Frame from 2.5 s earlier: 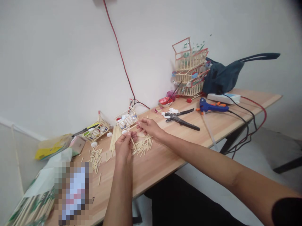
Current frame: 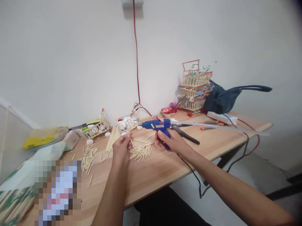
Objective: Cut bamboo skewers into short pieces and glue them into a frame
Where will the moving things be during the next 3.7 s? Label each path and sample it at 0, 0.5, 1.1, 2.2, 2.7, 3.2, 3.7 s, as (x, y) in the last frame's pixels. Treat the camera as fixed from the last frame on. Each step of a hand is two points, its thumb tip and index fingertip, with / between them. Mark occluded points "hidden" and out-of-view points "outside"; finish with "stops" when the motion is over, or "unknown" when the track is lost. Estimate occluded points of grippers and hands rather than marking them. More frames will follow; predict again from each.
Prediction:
blue hot glue gun: (159, 126) (157, 126) (155, 125) (155, 125) (155, 125) (156, 125) (152, 125)
right hand: (157, 131)/(156, 140) (155, 131)/(157, 143) (153, 131)/(159, 143) (154, 131)/(161, 142) (153, 132)/(160, 141) (153, 132)/(160, 141) (151, 132)/(157, 140)

